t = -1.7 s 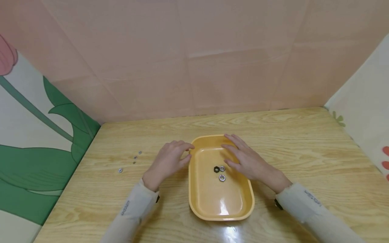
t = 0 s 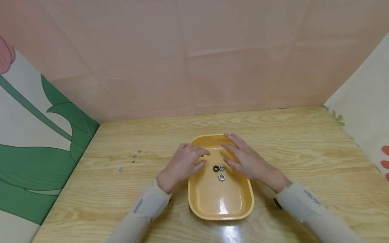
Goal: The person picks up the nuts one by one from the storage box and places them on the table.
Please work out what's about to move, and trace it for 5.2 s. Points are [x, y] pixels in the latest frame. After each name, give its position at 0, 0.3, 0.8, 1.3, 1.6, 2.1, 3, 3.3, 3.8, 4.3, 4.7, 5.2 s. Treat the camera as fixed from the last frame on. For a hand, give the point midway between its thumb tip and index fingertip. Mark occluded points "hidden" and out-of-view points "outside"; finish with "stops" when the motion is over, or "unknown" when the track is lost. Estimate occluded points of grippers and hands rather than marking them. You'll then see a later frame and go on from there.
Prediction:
left hand: [215, 159] [218, 160] [224, 163] [226, 165] [226, 168] stops

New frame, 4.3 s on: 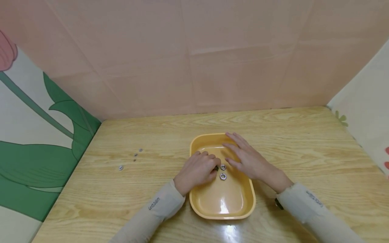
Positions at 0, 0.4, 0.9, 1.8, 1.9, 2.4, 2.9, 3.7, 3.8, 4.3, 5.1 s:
black hex nut: [216, 167] [216, 167] [216, 167] [214, 163] [213, 162] [208, 158] [202, 154] [192, 151] [190, 151] [184, 149] [171, 148]
left hand: [224, 169] [224, 169] [225, 168] [224, 164] [223, 163] [217, 159] [212, 156] [202, 152] [200, 151] [195, 150] [181, 149]

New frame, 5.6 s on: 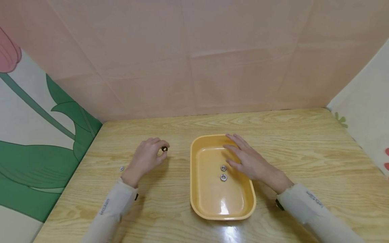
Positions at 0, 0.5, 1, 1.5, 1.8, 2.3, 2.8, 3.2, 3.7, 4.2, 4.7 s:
black hex nut: [165, 148] [159, 151] [151, 152] [144, 155] [140, 154] [135, 154] [128, 154] [125, 156] [126, 159] stops
left hand: [175, 150] [169, 152] [161, 154] [155, 156] [150, 156] [145, 155] [138, 155] [135, 157] [135, 160] stops

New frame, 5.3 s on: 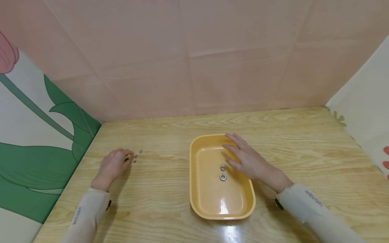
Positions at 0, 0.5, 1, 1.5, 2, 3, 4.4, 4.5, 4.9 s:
left hand: [139, 158] [144, 157] [150, 156] [157, 156] [165, 155] [180, 153] [199, 155] [200, 156] [206, 159]

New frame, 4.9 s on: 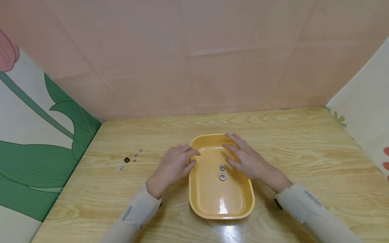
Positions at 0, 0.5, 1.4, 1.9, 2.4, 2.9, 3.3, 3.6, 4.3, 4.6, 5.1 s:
left hand: [205, 159] [210, 163] [212, 164] [212, 163] [212, 164] [212, 164] [212, 164] [212, 161] [208, 155] stops

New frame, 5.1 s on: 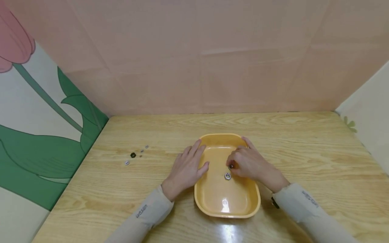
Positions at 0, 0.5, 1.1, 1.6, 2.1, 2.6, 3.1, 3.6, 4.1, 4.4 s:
silver hex nut: [231, 166] [232, 164] [231, 159] [239, 153] [256, 148] [272, 147] [283, 152] [287, 156] stops
right hand: [238, 169] [237, 166] [237, 161] [245, 155] [262, 150] [278, 149] [288, 154] [292, 158] stops

